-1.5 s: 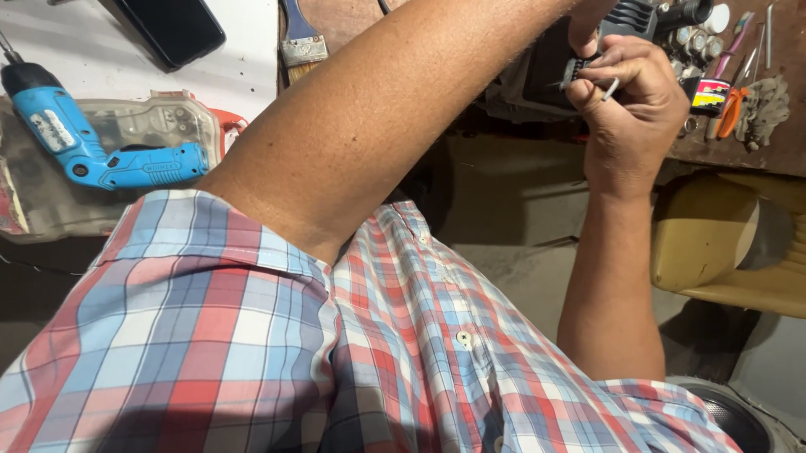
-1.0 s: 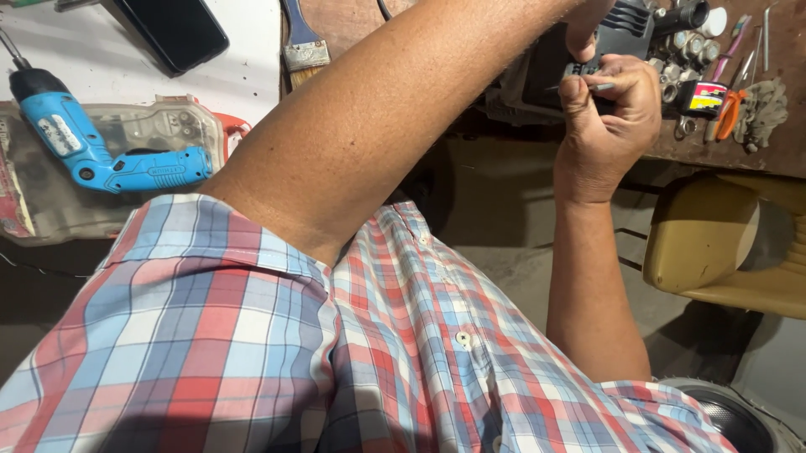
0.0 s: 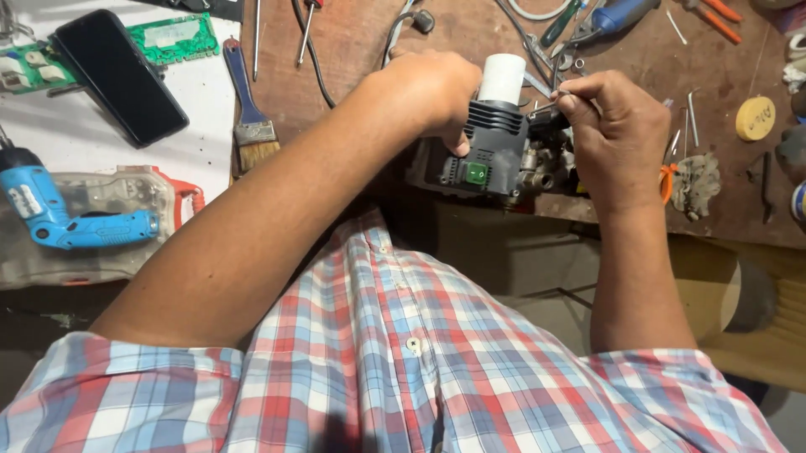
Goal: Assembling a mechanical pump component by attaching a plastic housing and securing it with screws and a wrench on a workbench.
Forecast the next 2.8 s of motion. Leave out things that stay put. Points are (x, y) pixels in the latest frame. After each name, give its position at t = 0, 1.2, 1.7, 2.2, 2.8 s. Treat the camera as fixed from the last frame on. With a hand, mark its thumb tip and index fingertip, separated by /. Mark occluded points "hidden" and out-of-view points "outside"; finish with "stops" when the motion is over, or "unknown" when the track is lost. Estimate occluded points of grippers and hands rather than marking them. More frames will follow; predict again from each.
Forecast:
silver L-shaped hex key: (563, 93) (549, 103) (563, 104) (538, 106) (551, 104)
right hand: (566, 94)/(563, 93) (547, 106)/(554, 105) (527, 115)/(533, 106) (520, 116)/(536, 108) (532, 119)/(541, 107)

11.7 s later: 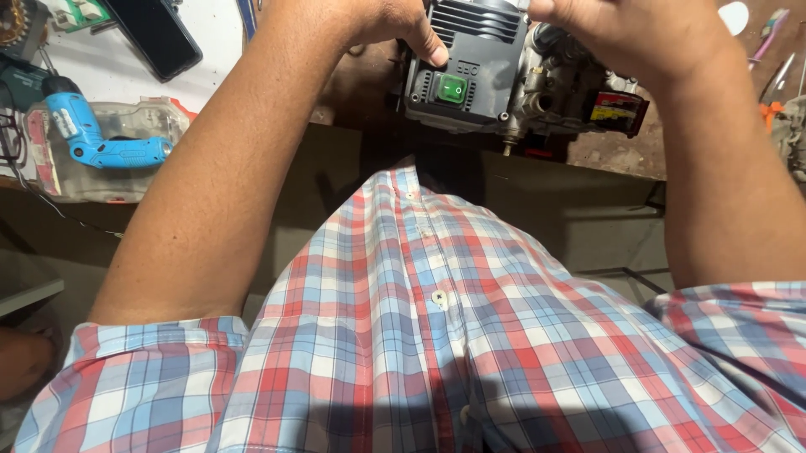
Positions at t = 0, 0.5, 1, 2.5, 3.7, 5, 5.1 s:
silver L-shaped hex key: hidden hidden hidden (528, 119) (553, 129) (542, 112) (554, 124)

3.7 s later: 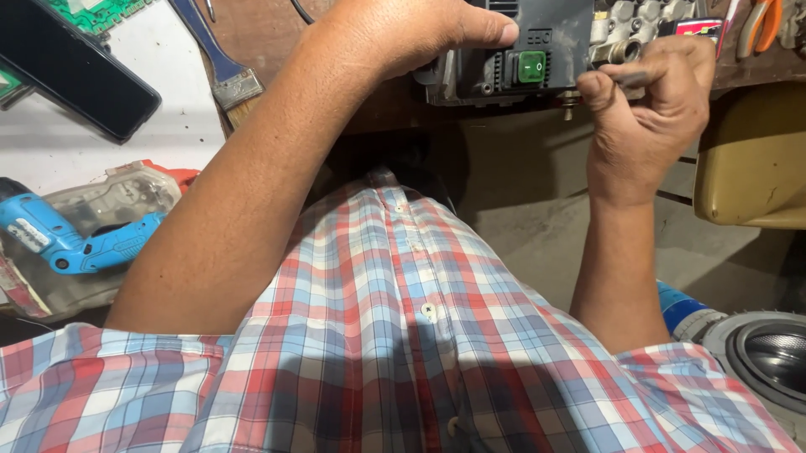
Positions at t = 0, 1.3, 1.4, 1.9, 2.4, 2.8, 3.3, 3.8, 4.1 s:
silver L-shaped hex key: (622, 78) (609, 62) (631, 73) (623, 63) (631, 55) (631, 56) (627, 55) (624, 58) (622, 62)
left hand: (510, 31)/(462, 27) (509, 20)/(463, 10) (507, 21)/(461, 13) (510, 21)/(461, 7) (509, 22)/(461, 13) (502, 18)/(451, 10) (500, 14)/(451, 8) (504, 15)/(460, 13) (509, 19)/outside
right hand: (583, 74)/(608, 75) (593, 69)/(608, 62) (587, 74)/(618, 67) (595, 74)/(608, 54) (583, 58)/(612, 67) (588, 58)/(598, 57) (587, 53)/(603, 52) (585, 56)/(602, 54) (590, 68)/(611, 55)

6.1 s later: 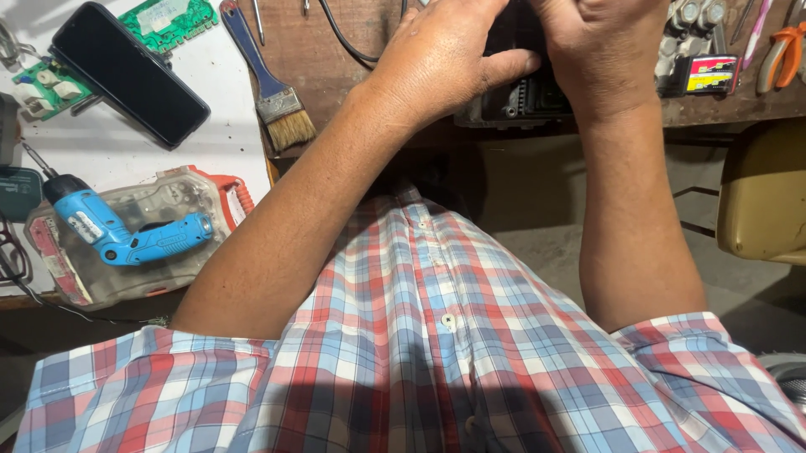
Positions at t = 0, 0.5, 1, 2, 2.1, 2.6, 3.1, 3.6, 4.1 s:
left hand: (533, 66)/outside (532, 66)/outside (535, 64)/outside (526, 26)/outside (551, 4)/outside outside outside (520, 50)/(498, 18) (519, 50)/(504, 25)

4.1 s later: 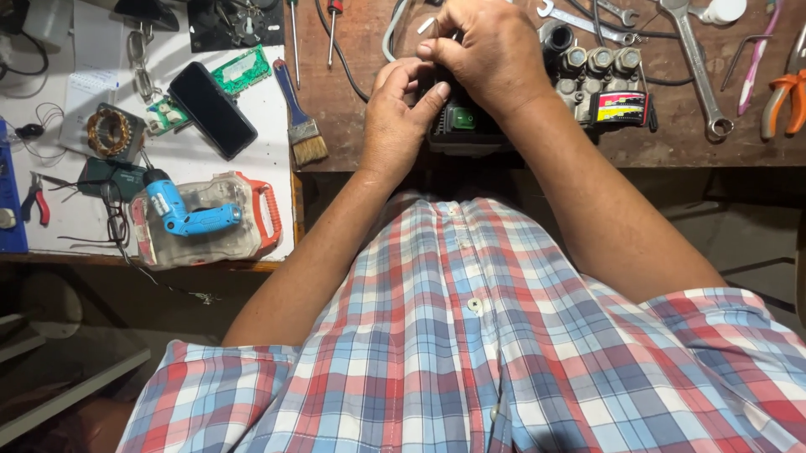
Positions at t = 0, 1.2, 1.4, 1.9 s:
silver L-shaped hex key: (428, 26) (445, 33) (431, 30) (446, 22)

